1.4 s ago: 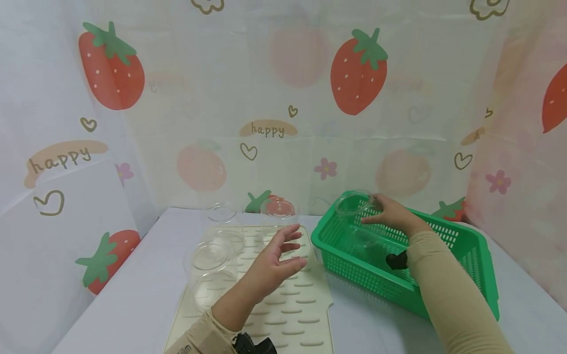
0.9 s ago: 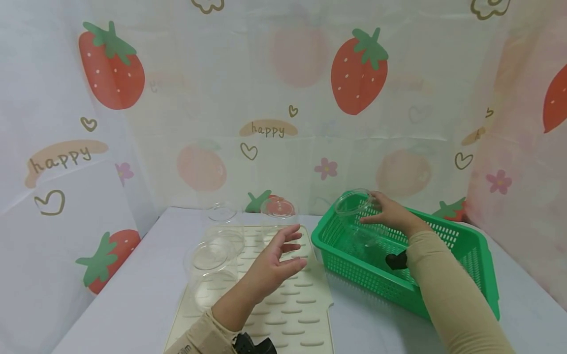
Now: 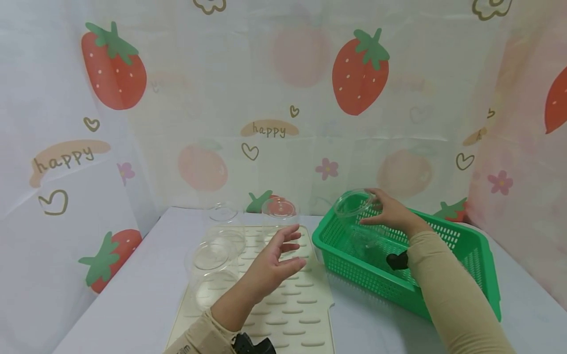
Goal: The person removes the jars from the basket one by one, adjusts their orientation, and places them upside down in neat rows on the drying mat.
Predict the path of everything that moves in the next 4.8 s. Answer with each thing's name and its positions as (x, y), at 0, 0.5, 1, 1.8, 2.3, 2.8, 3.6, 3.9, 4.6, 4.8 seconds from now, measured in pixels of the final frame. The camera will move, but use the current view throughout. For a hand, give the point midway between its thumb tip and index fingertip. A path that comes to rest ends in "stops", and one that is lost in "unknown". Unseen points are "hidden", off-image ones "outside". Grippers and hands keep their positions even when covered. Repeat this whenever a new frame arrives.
clear plastic jar: (361, 220) (364, 212) (365, 193) (345, 196) (325, 213) (316, 231) (312, 242) stops
left hand: (298, 238) (297, 237) (296, 236) (288, 233) (281, 236) (280, 244) (283, 252) stops
right hand: (354, 202) (358, 194) (363, 180) (346, 186) (329, 201) (325, 217) (324, 226) (320, 227) (324, 224) (325, 225)

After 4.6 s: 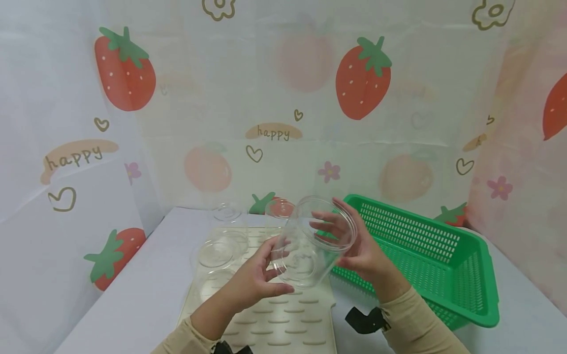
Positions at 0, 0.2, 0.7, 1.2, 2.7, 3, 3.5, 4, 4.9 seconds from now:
clear plastic jar: (313, 242) (312, 241) (309, 239) (306, 241) (305, 250) (301, 258) (294, 261) (291, 265) (294, 255)
left hand: (287, 255) (285, 253) (280, 245) (276, 239) (278, 243) (282, 247) (286, 255) (291, 264) (275, 244)
right hand: (328, 224) (328, 224) (326, 225) (324, 228) (325, 220) (311, 234) (298, 256) (294, 265) (299, 244)

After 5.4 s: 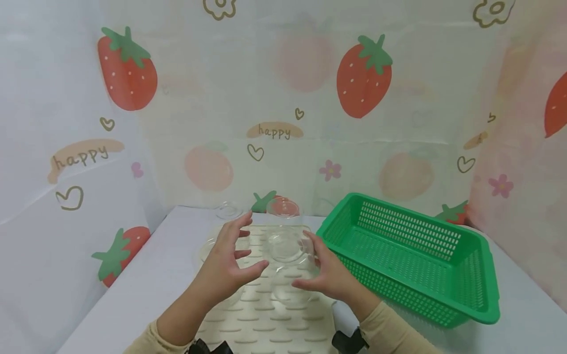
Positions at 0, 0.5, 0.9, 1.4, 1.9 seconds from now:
clear plastic jar: (291, 267) (287, 281) stops
right hand: (293, 249) (291, 259) (291, 263) (293, 264) (303, 249)

